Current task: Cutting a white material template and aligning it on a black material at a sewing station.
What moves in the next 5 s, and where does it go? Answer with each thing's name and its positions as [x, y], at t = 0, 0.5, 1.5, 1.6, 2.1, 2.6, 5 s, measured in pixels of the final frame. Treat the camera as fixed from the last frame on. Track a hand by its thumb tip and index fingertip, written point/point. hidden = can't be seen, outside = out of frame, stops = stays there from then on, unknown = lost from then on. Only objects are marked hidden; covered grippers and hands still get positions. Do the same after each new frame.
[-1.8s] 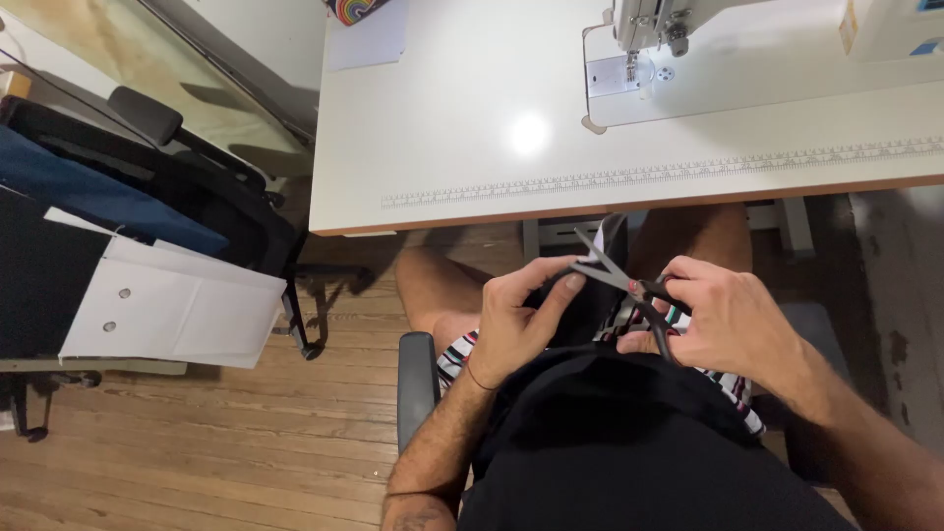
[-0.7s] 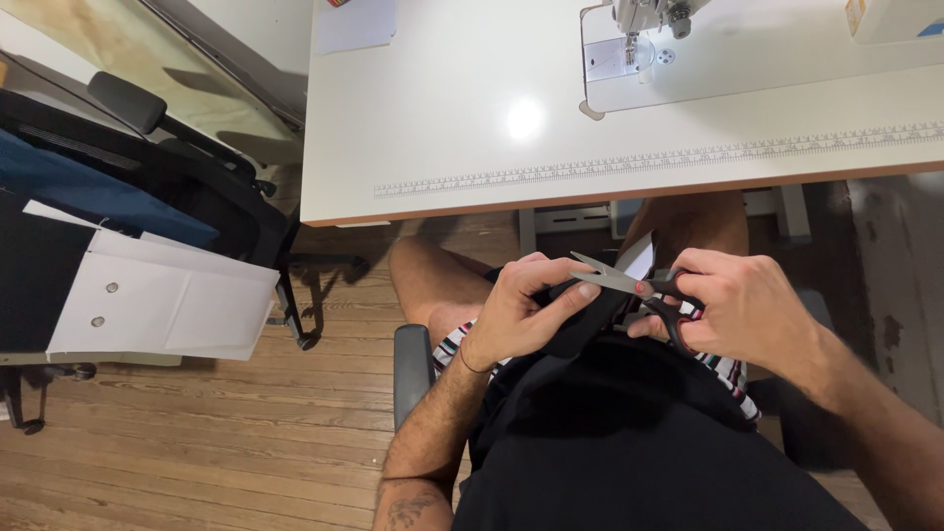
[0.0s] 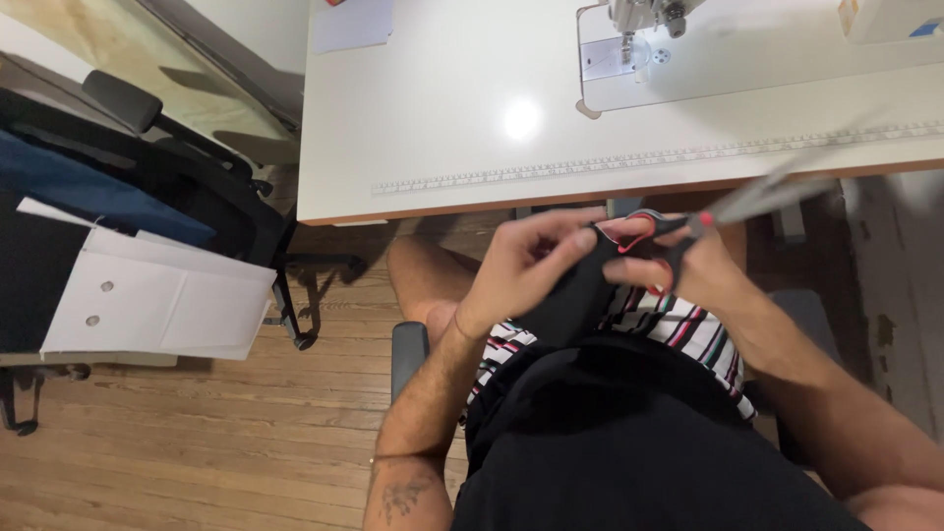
red and black scissors: [705, 221] [671, 209] [803, 87] [803, 87] [803, 87] hidden hidden
black and white fabric panel with eyelets: [575, 288] [602, 312] [541, 217] [531, 224] [503, 213] [482, 241] outside
left hand: [595, 235]/[601, 229] [590, 342]/[599, 294] [505, 136]/[504, 109] [492, 144]/[488, 112] [395, 234]/[424, 248] [439, 315]/[429, 307] outside
right hand: [624, 268]/[621, 235] [677, 246]/[662, 231] [584, 204]/[588, 202] [572, 221]/[572, 199] [532, 172]/[522, 167] [485, 196]/[471, 204] [518, 439]/[525, 437]

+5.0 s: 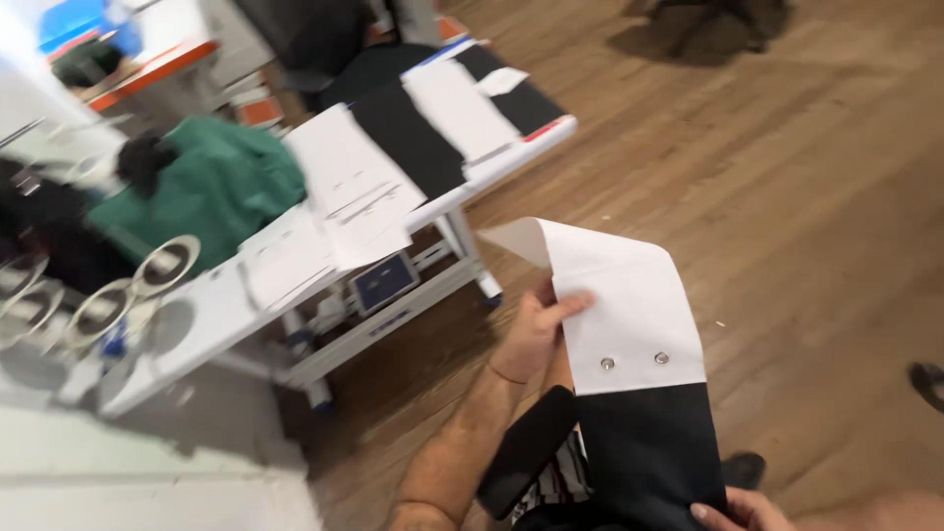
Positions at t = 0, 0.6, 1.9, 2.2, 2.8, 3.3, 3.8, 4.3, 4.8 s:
black and white fabric panel with eyelets: [642, 383] [820, 328] hidden [744, 477] outside outside outside outside outside
plain white material template: [361, 184] [361, 184] [329, 144] [464, 139] outside outside outside outside outside
left hand: [591, 299]/[587, 269] [850, 171]/[847, 142] [258, 114]/[259, 110] [406, 138]/[411, 103] outside unknown
right hand: [696, 511]/[690, 515] outside/[732, 529] unknown

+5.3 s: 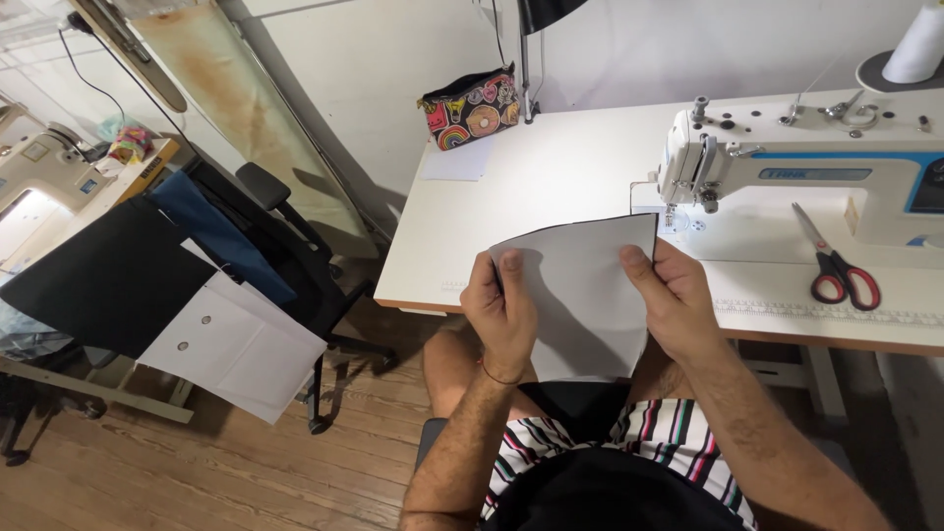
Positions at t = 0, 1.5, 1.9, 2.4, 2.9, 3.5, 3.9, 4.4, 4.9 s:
black and white fabric panel with eyelets: [572, 398] [421, 266] [436, 246] [438, 248] [438, 251] [405, 231] [401, 233] [441, 232] [448, 223]
plain white material template: [578, 299] [549, 262] [551, 257] [551, 256] [551, 251] [553, 255] [552, 252] [543, 246] [549, 239]
left hand: [506, 255]/[519, 277] [509, 210]/[505, 218] [511, 209]/[503, 221] [506, 219]/[496, 228] [504, 218]/[496, 228] [504, 220]/[481, 225] [503, 222]/[480, 225] [652, 263]/[651, 231] [658, 261]/[662, 227]
right hand: [643, 256]/[626, 262] [664, 298]/[647, 308] [663, 297]/[651, 309] [668, 287]/[685, 280] [667, 279]/[685, 277] [661, 281]/[677, 280] [665, 281]/[682, 287] [665, 280]/[682, 286] [762, 239]/[793, 234]

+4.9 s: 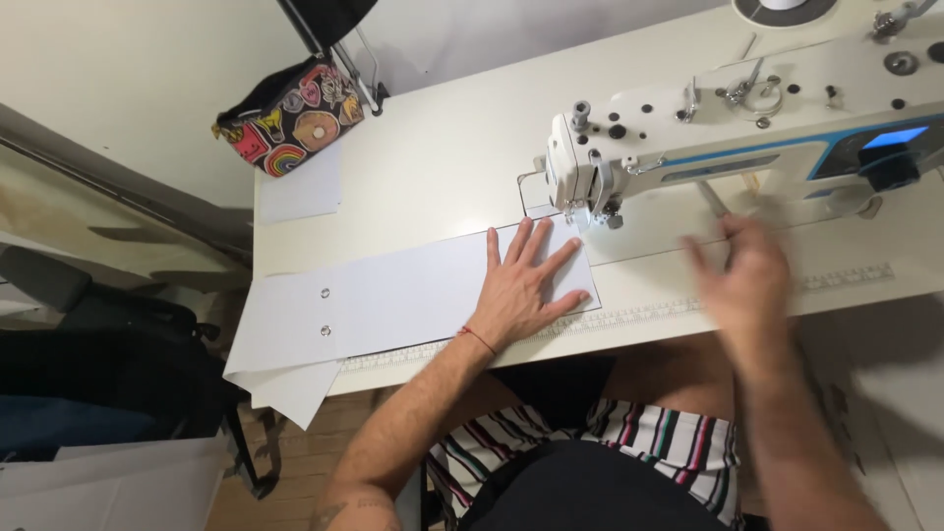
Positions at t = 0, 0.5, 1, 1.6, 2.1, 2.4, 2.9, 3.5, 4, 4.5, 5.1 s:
black and white fabric panel with eyelets: [320, 313] [321, 310] [322, 306] [326, 298] [324, 293] [326, 292] [326, 292] [325, 277] [324, 267] [324, 252] [330, 246]
plain white material template: [454, 289] [455, 288] [457, 284] [454, 274] [450, 268] [450, 265] [449, 260] [448, 242] [444, 234] [441, 223] [432, 222]
left hand: [586, 295]/[578, 240] [584, 297]/[577, 240] [584, 292]/[577, 240] [584, 286]/[564, 225] [582, 292]/[561, 212] [581, 292]/[559, 209] [582, 291]/[558, 198] [574, 277]/[552, 188] [567, 247]/[560, 185] [560, 238]/[555, 173] [538, 191]/[534, 153]
right hand: [688, 240]/[720, 229] [765, 248]/[788, 232] [568, 347]/[582, 293] [569, 335]/[587, 290] [568, 318]/[583, 284] [559, 321]/[578, 272] [552, 319]/[577, 263] [550, 315]/[574, 253] [555, 300]/[573, 243] [753, 250]/[784, 223] [760, 255]/[781, 228]

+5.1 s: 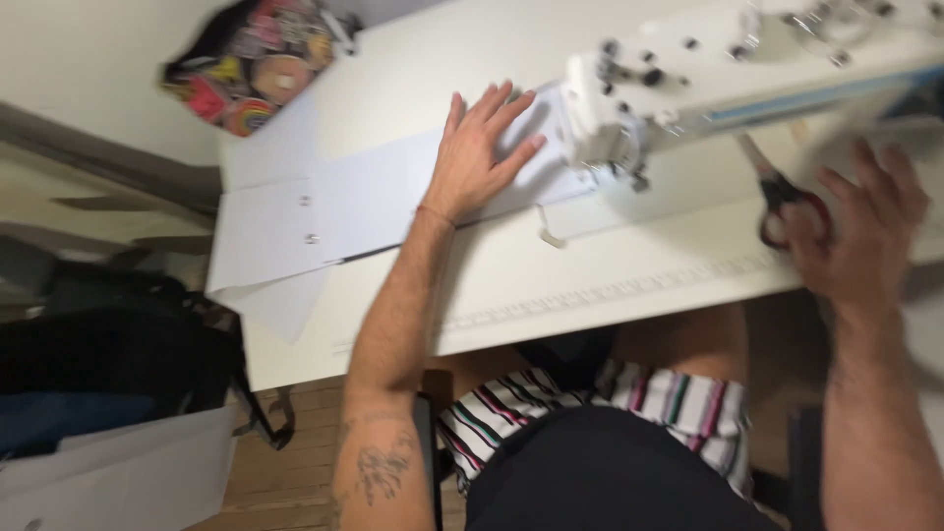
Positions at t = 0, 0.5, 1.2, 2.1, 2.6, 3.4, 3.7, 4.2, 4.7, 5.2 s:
black and white fabric panel with eyelets: [302, 221] [282, 225] [286, 222] [285, 227] [273, 238] [271, 285] [266, 283] [256, 300] [259, 302] [271, 295]
plain white material template: [417, 184] [454, 180] [433, 182] [438, 185] [427, 194] [405, 235] [397, 228] [384, 238] [378, 236] [377, 234]
left hand: [539, 142]/[532, 95] [320, 256]/[314, 238] [346, 251]/[307, 255] [347, 272]/[291, 239] [331, 281]/[286, 250] [531, 219]/[523, 163] [520, 221]/[511, 165] [505, 220]/[493, 166] [503, 211]/[487, 158] [504, 137]/[473, 133]
right hand: [794, 206]/[821, 174] [652, 249]/[662, 224] [533, 269]/[547, 207] [542, 252]/[565, 205] [541, 269]/[555, 217] [534, 291]/[534, 239] [528, 277]/[529, 230] [541, 273]/[540, 236] [645, 223]/[653, 217] [700, 236]/[713, 221]

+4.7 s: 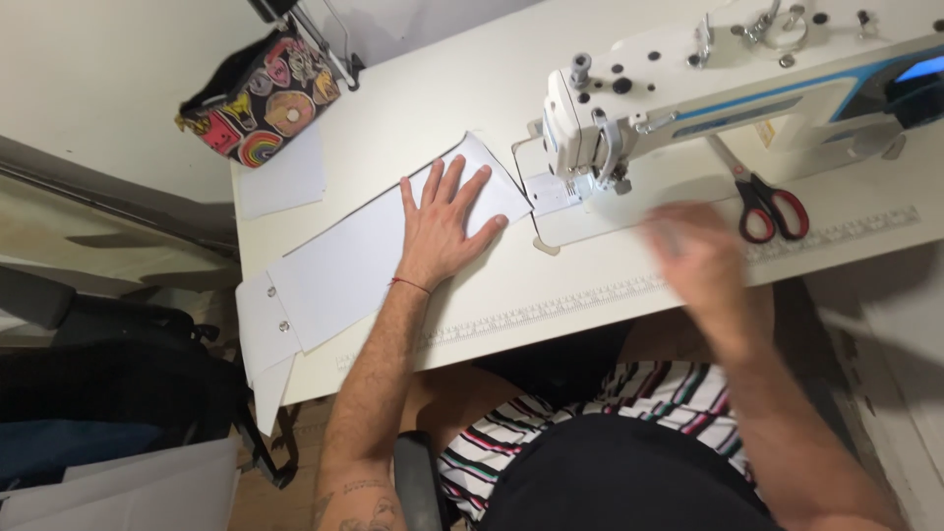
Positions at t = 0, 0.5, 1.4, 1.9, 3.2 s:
red and black scissors: [746, 181] [746, 181] [754, 181] [751, 183] [547, 269]
black and white fabric panel with eyelets: [273, 313] [284, 306] [272, 329] [261, 334] [249, 340]
plain white material template: [386, 248] [385, 247] [416, 239] [408, 242] [400, 275]
left hand: [506, 219]/[488, 172] [503, 152]/[475, 150] [449, 141]/[427, 148] [444, 156]/[426, 157] [457, 186]/[446, 180]
right hand: [642, 225]/[649, 220] [695, 236]/[707, 222] [760, 205]/[775, 201] [770, 214]/[784, 203] [541, 285]/[573, 321]

